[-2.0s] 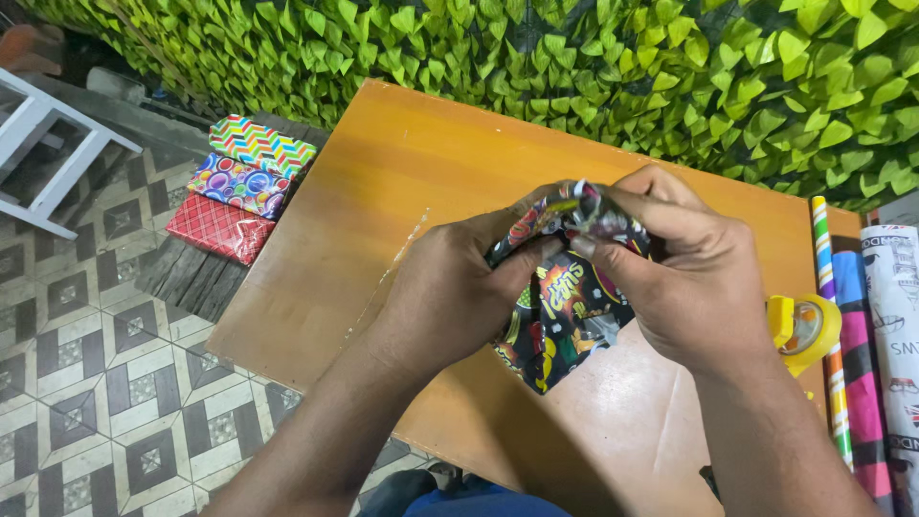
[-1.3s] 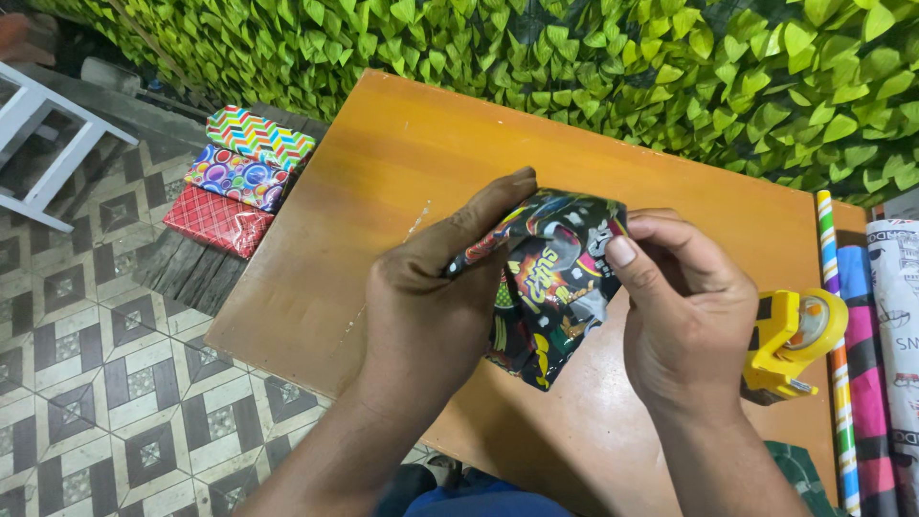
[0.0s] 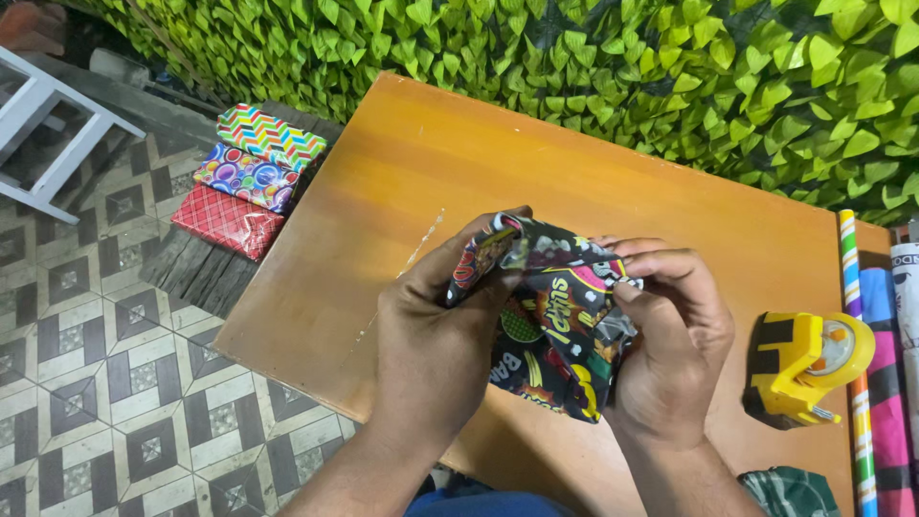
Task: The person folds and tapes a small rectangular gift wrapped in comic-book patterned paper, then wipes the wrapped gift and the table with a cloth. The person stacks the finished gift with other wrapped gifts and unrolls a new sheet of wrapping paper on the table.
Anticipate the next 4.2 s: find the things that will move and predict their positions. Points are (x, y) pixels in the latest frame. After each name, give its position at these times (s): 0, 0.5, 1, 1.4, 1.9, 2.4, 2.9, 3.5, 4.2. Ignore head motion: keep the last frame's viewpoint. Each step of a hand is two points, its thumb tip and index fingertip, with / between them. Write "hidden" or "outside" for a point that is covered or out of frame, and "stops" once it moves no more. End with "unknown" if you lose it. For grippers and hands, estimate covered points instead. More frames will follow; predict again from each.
gift wrapped in black comic-book patterned paper: (549, 313) (562, 323) (549, 322) (540, 313) (548, 315) (545, 303) (530, 287) (537, 295) (537, 292)
left hand: (515, 272)/(521, 221) (521, 297)/(548, 234) (521, 265)/(547, 218) (504, 247)/(543, 222) (528, 255)/(551, 235) (510, 240)/(528, 226) (502, 225)/(530, 235) (515, 232)/(540, 225) (521, 224)/(540, 232)
right hand: (631, 297)/(630, 276) (611, 288)/(616, 274) (586, 277)/(592, 251) (569, 277)/(579, 266) (595, 260)/(587, 253) (571, 266)/(585, 237) (547, 260)/(536, 239) (548, 279)/(528, 261) (571, 234)/(591, 189)

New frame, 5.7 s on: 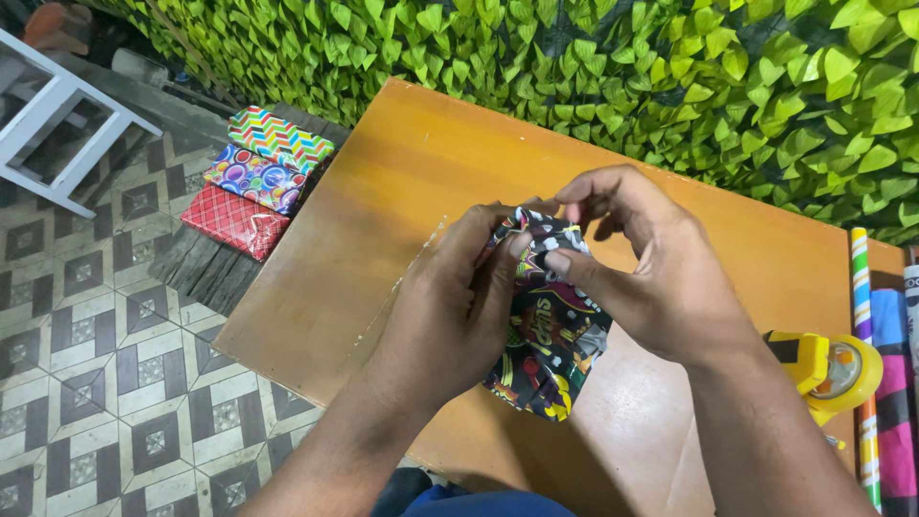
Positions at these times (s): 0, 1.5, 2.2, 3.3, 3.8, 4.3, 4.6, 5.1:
gift wrapped in black comic-book patterned paper: (543, 313) (524, 336) (533, 348) (511, 358) (515, 362) (513, 367) (537, 361) (534, 355)
left hand: (516, 243)/(513, 223) (520, 321)/(506, 252) (501, 327)/(512, 246) (453, 321)/(484, 305) (449, 328)/(484, 332) (459, 317)/(464, 315) (474, 361)/(496, 281) (486, 340)/(490, 264)
right hand: (555, 265)/(569, 212) (559, 315)/(566, 293) (559, 323)/(571, 299) (597, 316)/(573, 312) (605, 336)/(578, 351) (597, 353)/(571, 363) (643, 314)/(612, 290) (560, 309)/(574, 285)

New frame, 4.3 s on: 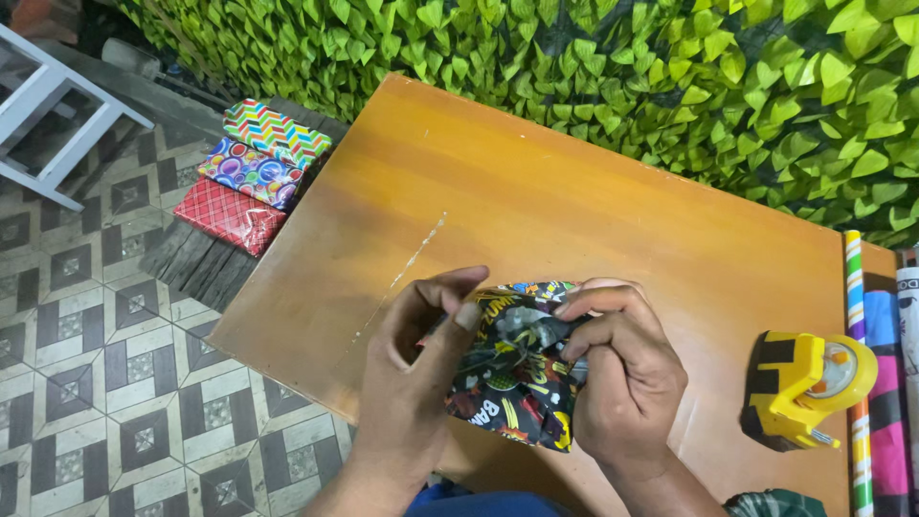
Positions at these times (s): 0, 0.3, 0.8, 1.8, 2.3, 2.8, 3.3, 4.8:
gift wrapped in black comic-book patterned paper: (517, 362) (542, 356) (538, 350) (565, 308) (576, 300) (588, 303) (570, 314) (565, 215)
left hand: (465, 311)/(468, 309) (479, 355)/(502, 275) (491, 334)/(496, 258) (531, 286)/(545, 279) (538, 297)/(517, 239) (582, 348)/(553, 261) (555, 287)/(519, 238) (521, 366)/(477, 285)
right hand: (601, 349)/(575, 359) (649, 310)/(617, 285) (564, 305)/(578, 281) (597, 312)/(601, 265) (597, 303)/(595, 264) (619, 304)/(599, 265) (570, 308)/(618, 291) (577, 328)/(586, 277)

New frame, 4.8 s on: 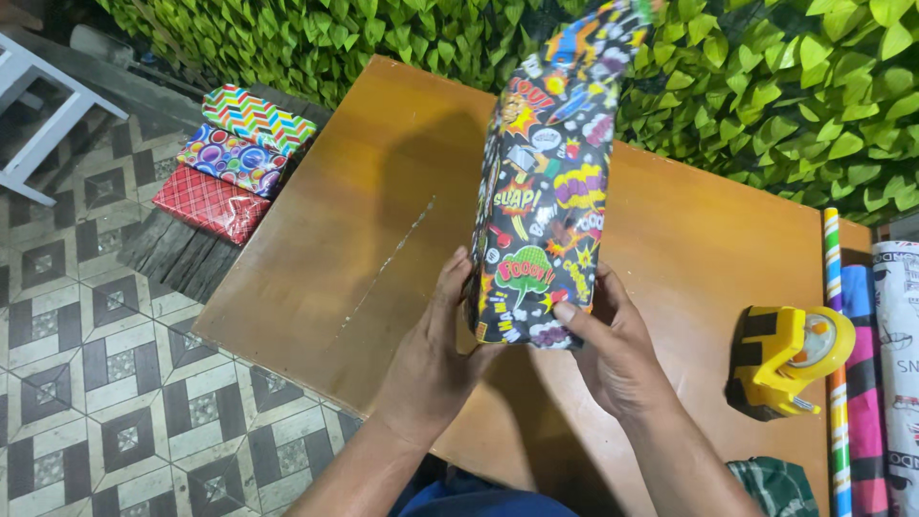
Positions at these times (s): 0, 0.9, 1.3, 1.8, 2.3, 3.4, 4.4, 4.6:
gift wrapped in black comic-book patterned paper: (549, 194) (573, 333) (582, 329) (601, 326) (602, 297) (563, 299) (525, 323) (535, 318)
left hand: (507, 343)/(463, 263) (474, 384)/(453, 334) (466, 352)/(472, 306) (459, 372)/(444, 329) (453, 389)/(448, 352) (443, 282)/(433, 207) (469, 306)/(481, 267) (503, 279)/(497, 215)
right hand: (561, 305)/(569, 257) (516, 373)/(517, 337) (523, 380)/(526, 340) (506, 406)/(507, 380) (495, 388)/(521, 363) (529, 404)/(547, 372) (556, 340)/(589, 305) (570, 334)/(596, 307)

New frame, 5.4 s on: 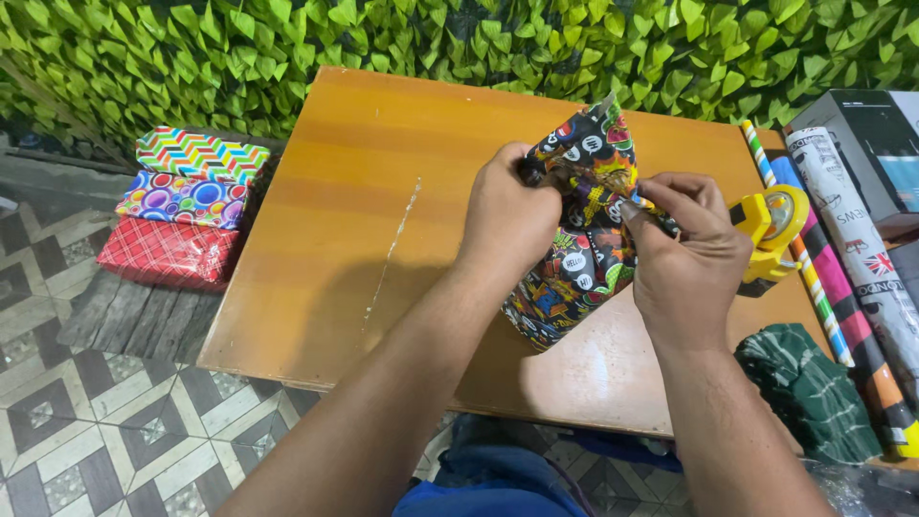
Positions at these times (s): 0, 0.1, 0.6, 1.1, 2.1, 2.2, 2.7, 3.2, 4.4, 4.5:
gift wrapped in black comic-book patterned paper: (582, 233) (580, 235) (579, 242) (576, 220) (599, 236) (601, 233) (621, 206) (605, 220) (607, 235) (604, 237)
left hand: (549, 187)/(547, 175) (544, 187)/(563, 166) (573, 187)/(594, 118) (621, 197)/(516, 159) (542, 213)/(584, 177) (555, 213)/(574, 171) (625, 195)/(573, 176) (572, 207)/(549, 202) (597, 196)/(578, 190) (583, 201)/(563, 201)
right hand: (629, 210)/(637, 183) (628, 210)/(633, 186) (637, 217)/(624, 189) (640, 237)/(620, 202) (636, 246)/(630, 226) (634, 247)/(631, 225) (633, 240)/(635, 219) (631, 247)/(637, 223) (634, 255)/(633, 233) (635, 254)/(636, 232)

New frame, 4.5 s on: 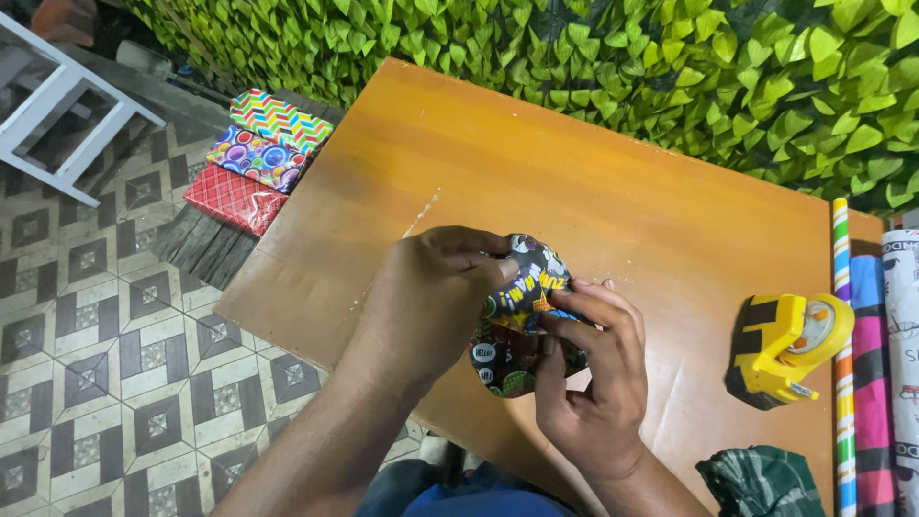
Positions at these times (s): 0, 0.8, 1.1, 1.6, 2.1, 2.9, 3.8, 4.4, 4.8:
gift wrapped in black comic-book patterned paper: (521, 314) (517, 321) (515, 316) (526, 311) (529, 308) (557, 288) (523, 323) (572, 354) (577, 352)
left hand: (504, 272)/(499, 261) (499, 280)/(501, 262) (474, 267)/(500, 250) (488, 274)/(494, 243) (485, 265)/(488, 249) (531, 314)/(520, 242) (490, 311)/(494, 278) (525, 333)/(562, 294) (529, 344)/(557, 307)
right hand: (555, 342)/(553, 322) (555, 347)/(549, 334) (541, 349)/(555, 308) (564, 319)/(569, 278) (566, 316)/(572, 288) (582, 288)/(587, 271) (537, 313)/(546, 275) (603, 308)/(587, 290) (618, 322)/(584, 303)

